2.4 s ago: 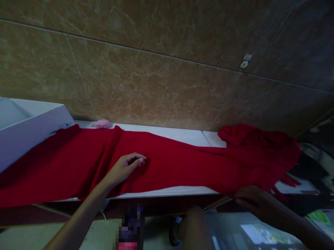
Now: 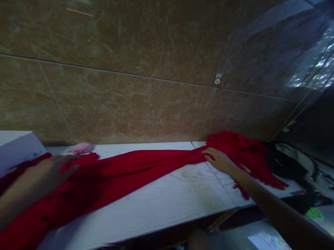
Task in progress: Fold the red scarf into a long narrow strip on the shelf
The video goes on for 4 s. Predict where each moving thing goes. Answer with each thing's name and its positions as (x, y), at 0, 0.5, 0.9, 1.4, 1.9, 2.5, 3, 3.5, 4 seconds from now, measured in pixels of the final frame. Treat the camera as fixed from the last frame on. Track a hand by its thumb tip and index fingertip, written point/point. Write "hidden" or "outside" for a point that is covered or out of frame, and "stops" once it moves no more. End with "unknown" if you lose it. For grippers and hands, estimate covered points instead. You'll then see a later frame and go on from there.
red fringed scarf: (104, 182) (112, 182) (134, 191) (145, 187) (136, 189) (118, 195) (106, 182) (115, 183) hidden
right hand: (206, 157)/(200, 153) (223, 156)/(219, 155) (233, 179)/(227, 179) (204, 146)/(205, 148) (170, 146)/(169, 146) (107, 172)/(107, 170) (113, 142)/(114, 144) (112, 149)/(107, 147) (129, 144)/(125, 141)

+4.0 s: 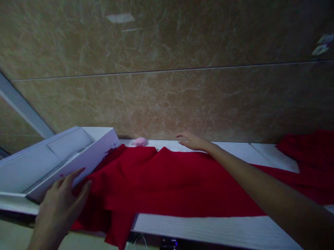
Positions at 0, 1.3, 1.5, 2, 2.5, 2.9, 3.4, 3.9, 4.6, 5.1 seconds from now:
red fringed scarf: hidden (169, 186) (183, 187) (174, 182) (151, 181) (150, 181) (165, 186) (167, 189) (169, 167) (196, 159)
right hand: (179, 142)/(175, 139) (253, 148)/(257, 148) (216, 150)/(213, 147) (189, 146)/(187, 145) (216, 145)/(211, 145) (243, 176)/(241, 174) (234, 137)/(231, 138) (230, 146)/(231, 151) (236, 156)/(235, 157) outside/(317, 126)

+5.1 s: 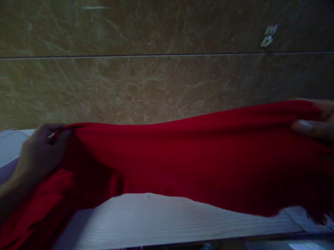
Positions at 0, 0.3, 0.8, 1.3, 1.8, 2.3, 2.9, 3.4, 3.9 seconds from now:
red fringed scarf: (146, 158) (144, 179) (131, 175) (127, 175) (131, 172) (132, 177) (136, 189) (142, 185) (146, 189)
left hand: (67, 132)/(64, 128) (109, 135)/(109, 135) (158, 183)/(159, 165) (140, 202)/(143, 178) (139, 201)/(143, 177) (140, 206)/(144, 180) (128, 218)/(140, 189) (149, 184)/(146, 166) (151, 163)/(147, 152)
right hand: (275, 125)/(255, 115) (213, 128)/(215, 129) (194, 166)/(192, 152) (258, 161)/(249, 160) (172, 161)/(170, 152) (212, 159)/(211, 147) (206, 182)/(206, 166) (202, 159)/(202, 149) (205, 155)/(206, 146)

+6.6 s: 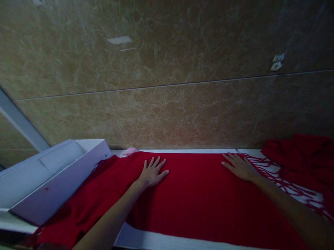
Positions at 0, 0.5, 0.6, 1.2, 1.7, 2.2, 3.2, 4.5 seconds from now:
red fringed scarf: (164, 194) (163, 193) (161, 191) (156, 189) (157, 188) (155, 189) (162, 189) (162, 189)

